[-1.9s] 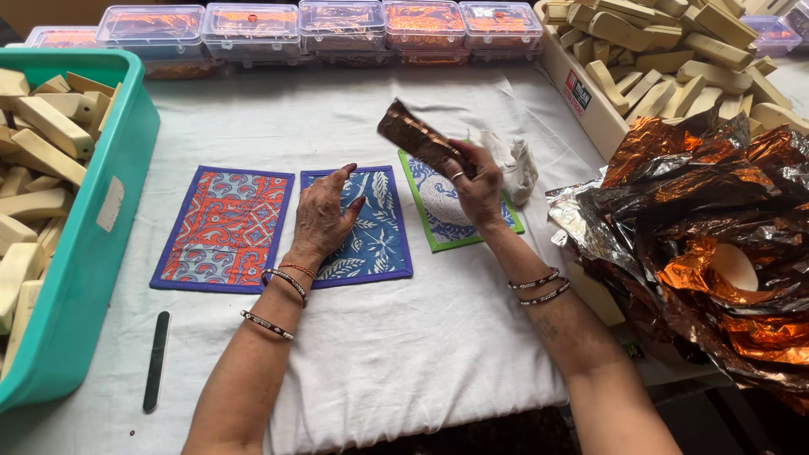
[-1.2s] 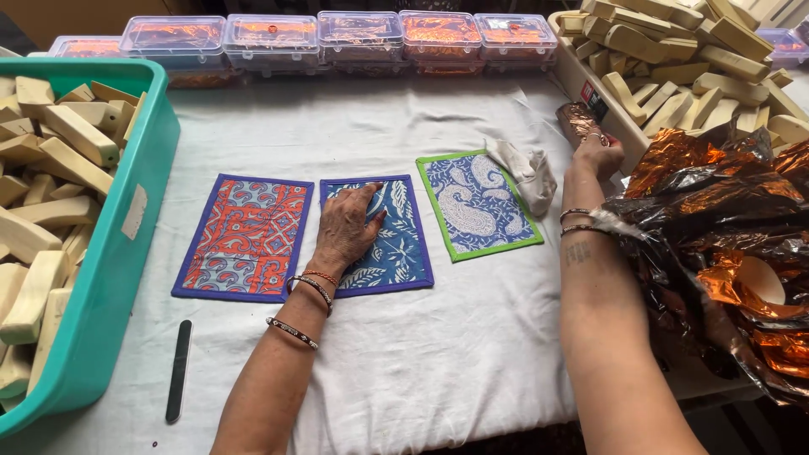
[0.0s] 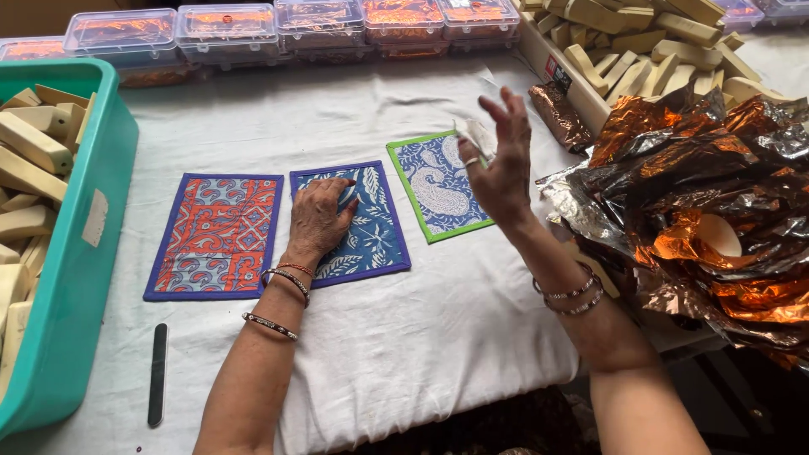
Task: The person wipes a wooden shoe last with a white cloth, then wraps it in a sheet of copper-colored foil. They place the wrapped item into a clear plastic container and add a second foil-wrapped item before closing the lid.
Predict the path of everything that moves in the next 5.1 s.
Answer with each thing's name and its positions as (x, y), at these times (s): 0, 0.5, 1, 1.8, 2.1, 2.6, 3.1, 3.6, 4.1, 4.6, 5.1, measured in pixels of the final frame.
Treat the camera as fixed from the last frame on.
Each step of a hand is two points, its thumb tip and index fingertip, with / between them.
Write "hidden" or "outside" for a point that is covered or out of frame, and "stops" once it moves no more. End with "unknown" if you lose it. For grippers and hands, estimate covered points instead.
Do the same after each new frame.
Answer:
pale wooden shoe last: hidden hidden hidden hidden hidden hidden hidden (9, 214) (347, 168) (388, 180) (410, 181)
pale wooden shoe last: hidden hidden hidden outside outside outside outside outside (167, 214) (339, 198) (333, 187)
left hand: (357, 202)/(352, 185) (358, 202)/(353, 188) (357, 204)/(353, 192) (346, 200)/(342, 172) (327, 187)/(320, 171) outside (14, 271)/outside outside (332, 180)/(335, 162) (400, 189)/(395, 169) (406, 175)/(387, 173)
right hand: (465, 144)/(481, 101) (709, 199)/(718, 173) (547, 183)/(545, 165) (362, 220)/(361, 190) (363, 218)/(361, 189) (362, 219)/(363, 192) (367, 216)/(367, 192) (368, 213)/(369, 189) (382, 200)/(384, 166) (446, 144)/(459, 125) (499, 145)/(493, 128)

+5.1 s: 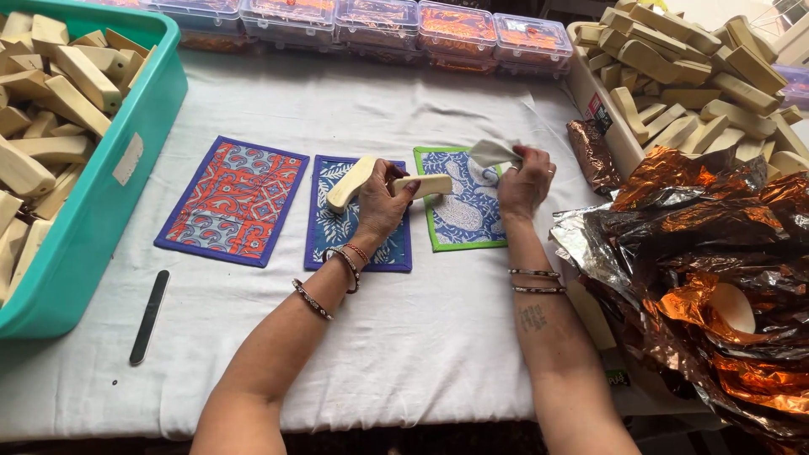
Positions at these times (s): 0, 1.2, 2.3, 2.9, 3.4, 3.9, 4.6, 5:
white wiping cloth: (493, 157) (390, 159) (375, 162) (437, 129) (451, 163) (404, 158) (415, 154) (367, 165)
pale wooden shoe last: (422, 186) (405, 187) (404, 184) (424, 180) (419, 174) (408, 182) (413, 186) (395, 191)
left hand: (419, 178)/(401, 173) (403, 182)/(394, 177) (409, 200)/(404, 181) (408, 184)/(404, 174) (403, 179)/(396, 170) (406, 200)/(395, 178) (400, 174)/(387, 183) (406, 201)/(394, 165)
right hand: (520, 168)/(518, 149) (409, 171)/(413, 165) (408, 175)/(406, 159) (454, 153)/(456, 140) (457, 167)/(463, 158) (424, 179)/(416, 159) (435, 170)/(432, 157) (400, 185)/(393, 159)

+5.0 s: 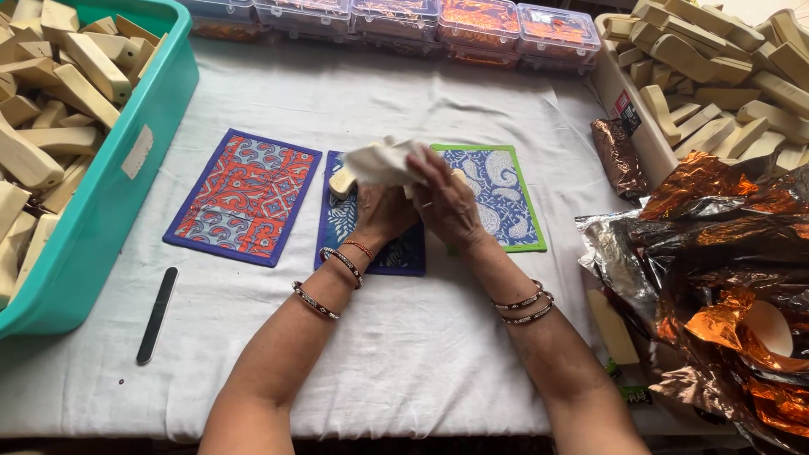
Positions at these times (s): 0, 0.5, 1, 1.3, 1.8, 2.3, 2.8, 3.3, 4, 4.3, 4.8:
white wiping cloth: (383, 163) (429, 164) (450, 156) (451, 160) (462, 169) (444, 177) (417, 174) (428, 172) (460, 159) (434, 174) (410, 180)
pale wooden shoe last: (411, 190) (440, 184) (429, 183) (431, 183) (438, 185) (429, 182) (429, 184) (428, 186) (437, 182) (427, 187) (429, 180)
left hand: (422, 200)/(410, 163) (433, 184)/(409, 138) (437, 185)/(434, 162) (428, 202)/(407, 145) (429, 199)/(421, 178) (421, 181)/(422, 173) (408, 186)/(407, 177) (420, 186)/(415, 182) (424, 186)/(420, 174) (418, 184)/(414, 175) (417, 192)/(409, 179)
right hand: (417, 184)/(411, 158) (458, 167)/(450, 155) (445, 173)/(446, 139) (454, 161)/(460, 137) (478, 160)/(474, 155) (458, 162)/(457, 156) (420, 186)/(419, 174) (440, 173)/(440, 158) (481, 168)/(471, 146) (446, 173)/(441, 165) (424, 187)/(415, 171)

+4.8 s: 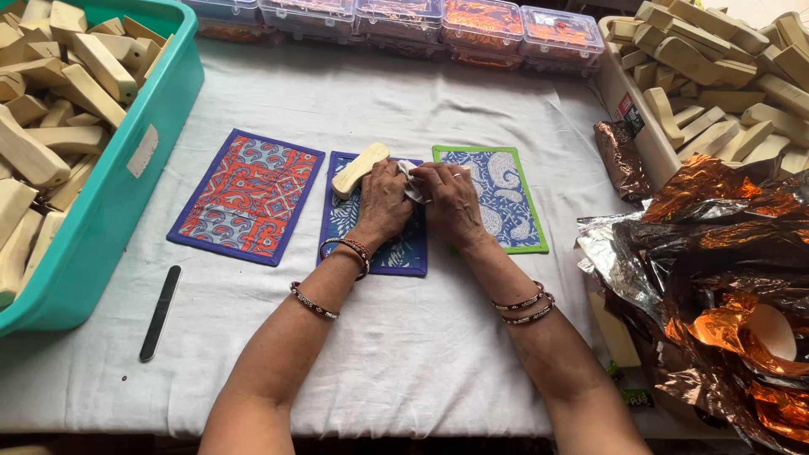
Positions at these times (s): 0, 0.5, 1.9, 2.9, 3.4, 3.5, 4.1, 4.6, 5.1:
white wiping cloth: (411, 181) (452, 157) (472, 146) (403, 174) (430, 156) (400, 173) (420, 164) (457, 155) (439, 163)
pale wooden shoe last: (430, 180) (433, 173) (440, 173) (479, 144) stops
pale wooden shoe last: (360, 168) (360, 168) (359, 165) (432, 171) (428, 184) (427, 184) (420, 185) (430, 178) (428, 176)
left hand: (418, 193)/(409, 180) (428, 190)/(416, 168) (403, 178)/(404, 142) (407, 187)/(397, 175) (418, 183)/(406, 174) (411, 185)/(400, 174) (408, 178)/(396, 175) (427, 198)/(410, 179) (413, 178)/(405, 175)
right hand: (425, 187)/(416, 171) (470, 160)/(465, 145) (501, 160)/(495, 133) (410, 192)/(405, 175) (439, 166)/(442, 156) (414, 183)/(413, 170) (440, 171)/(435, 156) (476, 175)/(473, 152) (461, 169)/(458, 155)

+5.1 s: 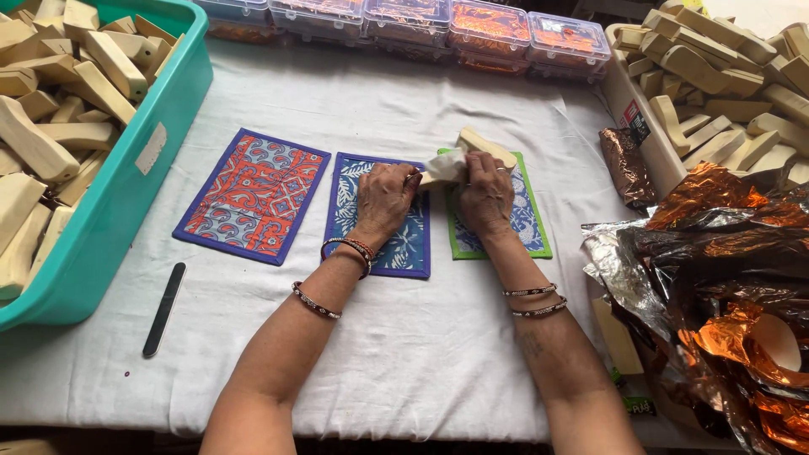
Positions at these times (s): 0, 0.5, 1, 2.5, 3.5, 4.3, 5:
white wiping cloth: (446, 166) (412, 179) (435, 190) (418, 164) (466, 155) (469, 141) (454, 147)
left hand: (420, 180)/(412, 177) (419, 191)/(413, 154) (409, 188)/(407, 160) (417, 177)/(413, 174) (426, 195)/(422, 176) (424, 182)/(417, 174) (423, 197)/(415, 153)
right hand: (468, 172)/(465, 157) (429, 186)/(419, 168) (460, 176)/(456, 162) (422, 189)/(424, 168) (472, 175)/(476, 162) (475, 158)/(479, 143) (460, 164)/(463, 143)

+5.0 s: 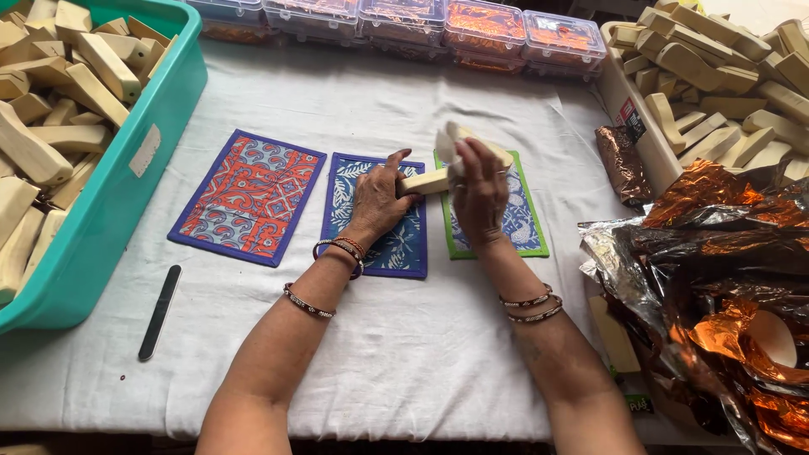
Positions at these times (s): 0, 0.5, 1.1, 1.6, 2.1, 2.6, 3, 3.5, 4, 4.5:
white wiping cloth: (450, 148) (457, 159) (473, 149) (470, 151) (438, 161) (415, 172) (476, 144) (435, 167) (452, 157) (418, 167)
pale wooden shoe last: (484, 147) (484, 147) (461, 148) (433, 176) (422, 179) (415, 186) (438, 185) (432, 182) (428, 178) (412, 184)
pale wooden shoe last: (427, 182) (427, 176) (407, 165) (408, 159) stops
left hand: (419, 198)/(411, 154) (414, 193)/(405, 149) (400, 182)/(390, 154) (420, 197)/(418, 167) (415, 202)/(406, 173) (417, 203)/(413, 173) (430, 194)/(419, 186) (420, 194)/(412, 172) (421, 195)/(409, 183) (417, 200)/(406, 166)
right hand: (457, 164)/(459, 143) (456, 174)/(459, 157) (477, 167)/(484, 151) (468, 172)/(463, 159) (441, 183)/(441, 161) (421, 186)/(422, 165) (476, 156)/(485, 145) (442, 181)/(437, 161) (454, 178)/(455, 156) (421, 191)/(419, 163)

